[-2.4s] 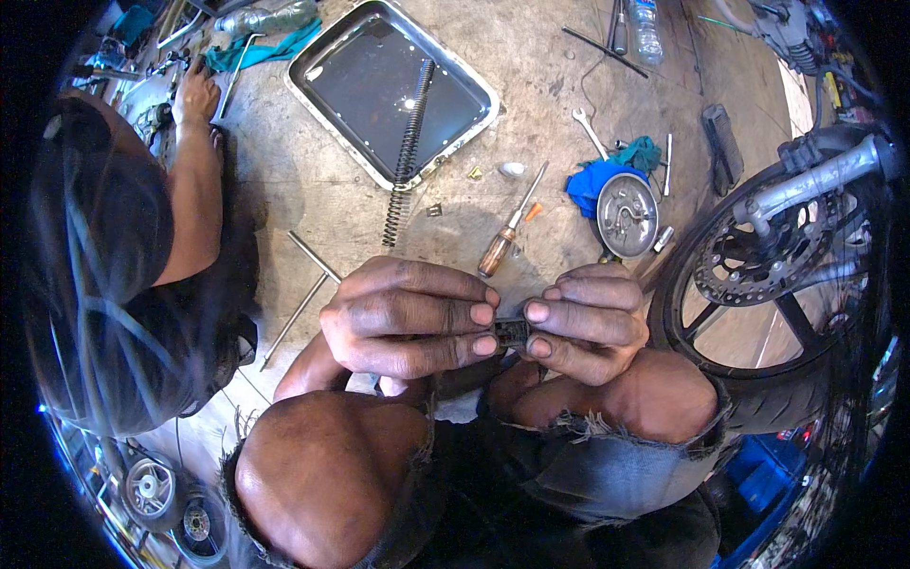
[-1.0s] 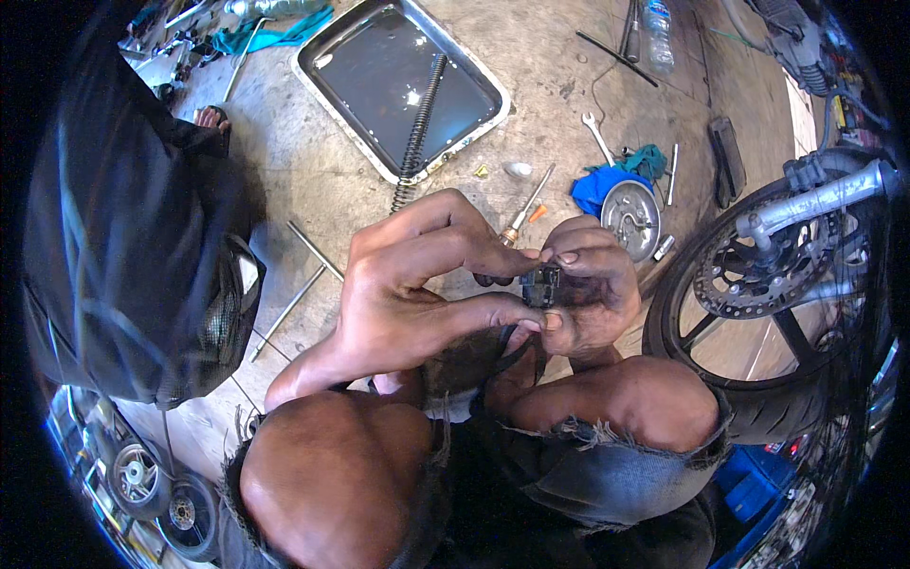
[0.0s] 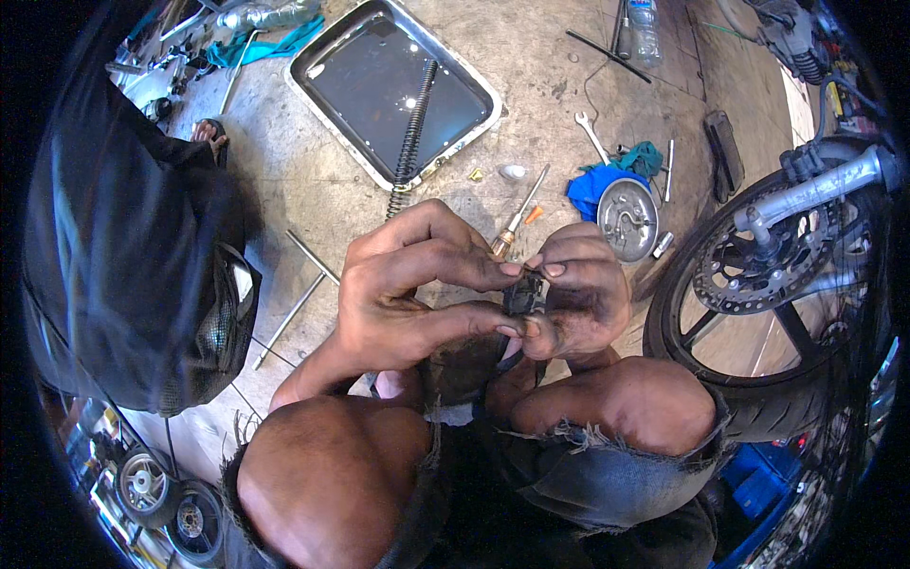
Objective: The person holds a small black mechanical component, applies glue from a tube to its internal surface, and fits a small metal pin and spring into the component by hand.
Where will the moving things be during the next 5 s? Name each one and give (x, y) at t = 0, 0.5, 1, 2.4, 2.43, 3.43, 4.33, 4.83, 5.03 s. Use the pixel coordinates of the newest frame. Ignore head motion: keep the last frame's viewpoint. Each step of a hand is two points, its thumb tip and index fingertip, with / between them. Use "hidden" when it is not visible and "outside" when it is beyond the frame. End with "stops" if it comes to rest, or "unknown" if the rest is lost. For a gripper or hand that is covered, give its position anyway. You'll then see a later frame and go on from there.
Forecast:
small black plastic switch component: (525, 294) (527, 292) (534, 291) (544, 276) (549, 276) (533, 263) (528, 284) (541, 324) (531, 329)
left hand: (500, 325)/(499, 278) (506, 326)/(499, 275) (511, 326)/(508, 272) (534, 320)/(519, 263) (537, 318)/(522, 262) (522, 300)/(511, 245) (510, 307)/(502, 264) (501, 346)/(503, 316) (493, 351)/(491, 341)
right hand: (511, 319)/(549, 265) (510, 330)/(548, 271) (517, 330)/(555, 268) (551, 310)/(555, 240) (555, 308)/(557, 240) (534, 296)/(557, 234) (514, 315)/(547, 261) (519, 364)/(558, 334) (524, 357)/(545, 351)

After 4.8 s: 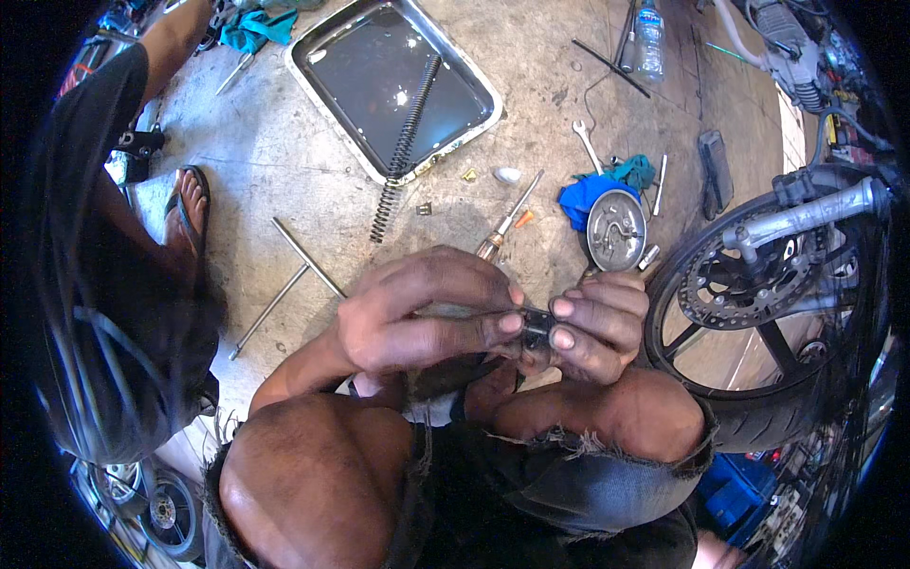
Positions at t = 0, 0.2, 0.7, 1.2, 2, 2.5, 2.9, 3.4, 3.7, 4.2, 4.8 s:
small black plastic switch component: (535, 329) (525, 333) (528, 338) (529, 332) (526, 322) (524, 319) stops
left hand: (494, 350)/(500, 320) (486, 355)/(486, 345) (486, 351)/(491, 352) (490, 357)/(495, 333) (497, 346)/(499, 304) (497, 340)/(495, 297) stops
right hand: (510, 368)/(552, 340) (515, 361)/(539, 355) (534, 352)/(533, 355) (512, 355)/(542, 339) (515, 360)/(559, 300) (515, 355)/(557, 284) (513, 352)/(547, 286) (512, 350)/(540, 284) (518, 350)/(544, 288) (512, 351)/(539, 290) (510, 344)/(542, 290)

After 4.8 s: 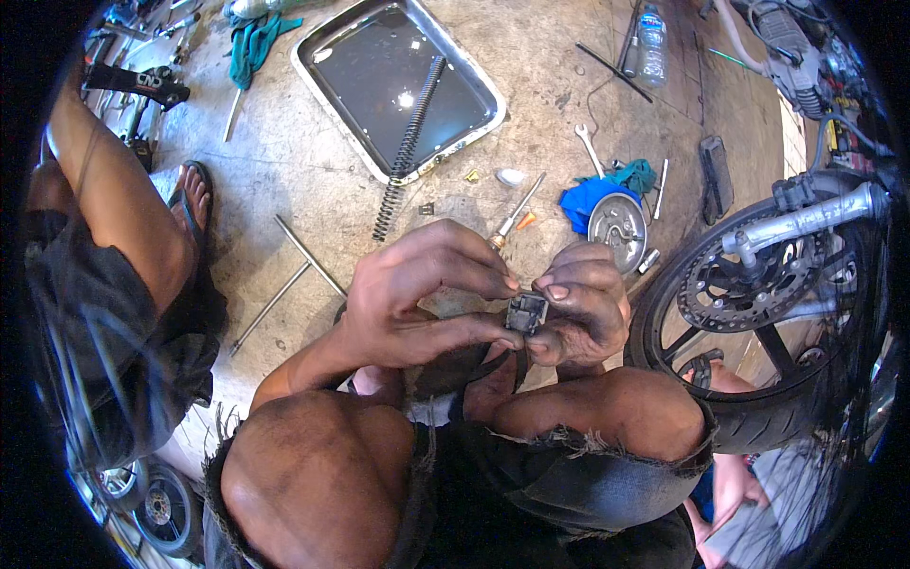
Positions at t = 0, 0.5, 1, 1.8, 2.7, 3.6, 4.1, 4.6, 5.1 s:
small black plastic switch component: (526, 313) (525, 307) (527, 299) (518, 293) (425, 166) hidden hidden hidden hidden
left hand: (500, 337)/(499, 288) (506, 338)/(506, 280) (508, 329)/(509, 267) (501, 325)/(499, 269) (430, 185)/(420, 142) unknown
right hand: (513, 342)/(545, 289) (501, 342)/(538, 276) (513, 333)/(536, 268) (503, 327)/(530, 263) (466, 351)/(470, 342) outside unknown

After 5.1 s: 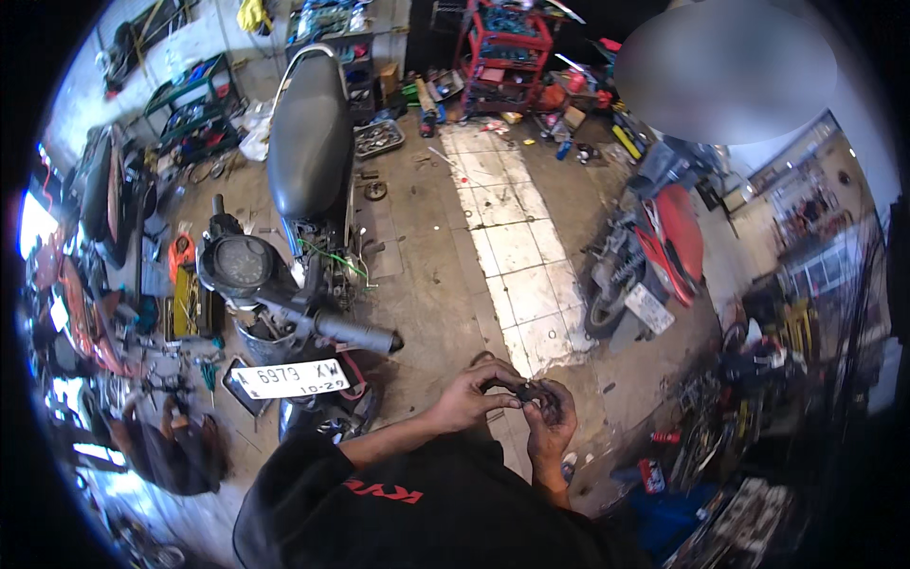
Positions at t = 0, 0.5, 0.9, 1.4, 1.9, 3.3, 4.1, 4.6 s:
small black plastic switch component: (526, 393) (474, 191) (432, 73) (394, 32) (330, 8) (327, 25) (326, 17) (324, 15)
left hand: (515, 404)/(520, 385) (480, 198)/(466, 187) (434, 76)/(411, 71) (398, 34)/(383, 32) (331, 12)/(324, 7) (328, 28)/(320, 23) (329, 21)/(320, 18) (328, 18)/(320, 17)
right hand: (523, 404)/(543, 381) (489, 185)/(477, 162) (499, 183)/(501, 180) (477, 127)/(479, 130) (423, 77)/(423, 77) (359, 60)/(363, 59) stops

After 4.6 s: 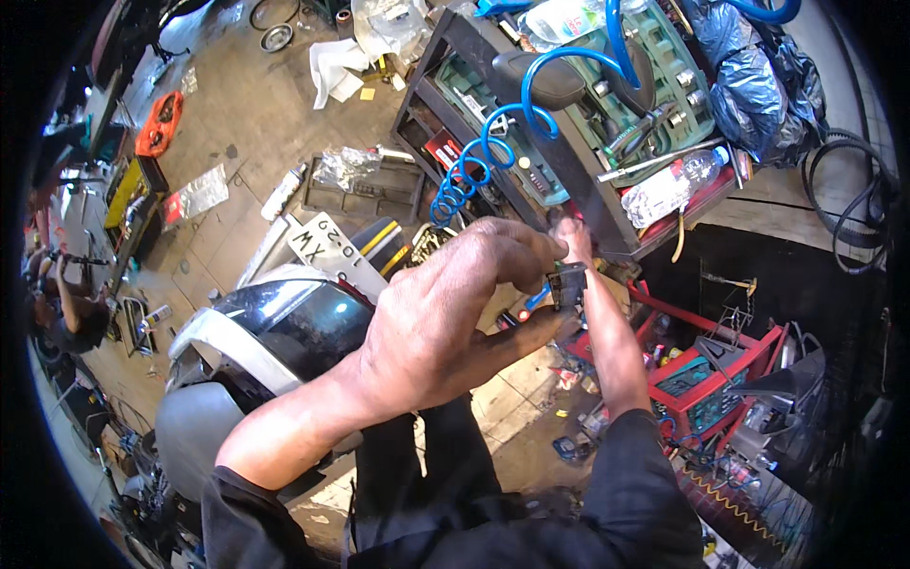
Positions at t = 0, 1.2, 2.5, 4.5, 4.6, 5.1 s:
small black plastic switch component: (567, 286) (571, 327) (582, 339) (593, 338) (592, 337) (577, 353)
left hand: (552, 319)/(537, 269) (574, 346)/(564, 263) (580, 370)/(592, 302) (579, 377)/(576, 281) (582, 378)/(575, 279) (578, 385)/(551, 304)
right hand: (556, 230)/(560, 233) (599, 313)/(623, 292) (604, 331)/(618, 319) (585, 356)/(622, 298) (583, 356)/(620, 299) (585, 361)/(620, 331)

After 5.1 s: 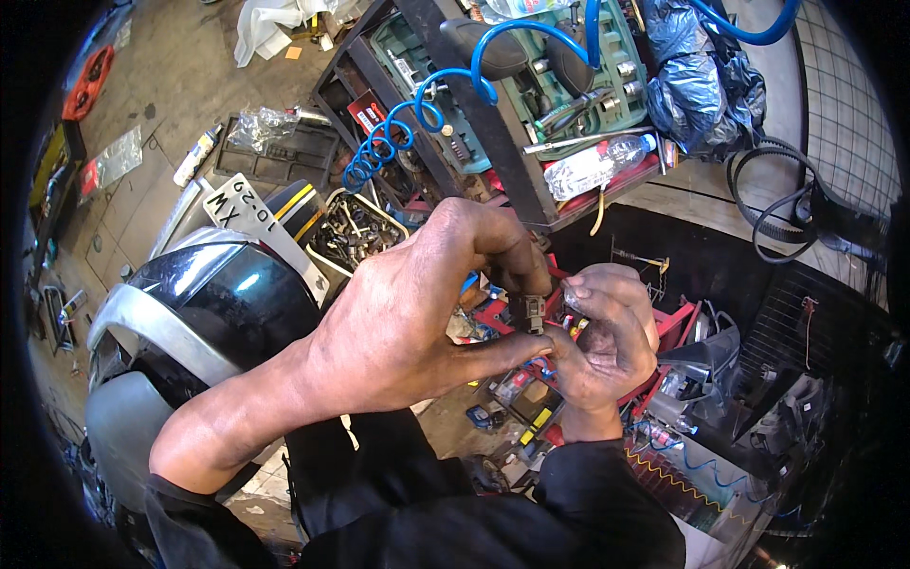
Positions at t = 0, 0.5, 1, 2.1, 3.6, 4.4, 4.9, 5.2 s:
left hand: (526, 347)/(510, 262) (533, 346)/(512, 287) (514, 350)/(524, 297) (531, 346)/(510, 292) unknown
right hand: (528, 324)/(565, 294) (546, 382)/(587, 381) (523, 360)/(567, 376) (591, 389)/(630, 368) unknown

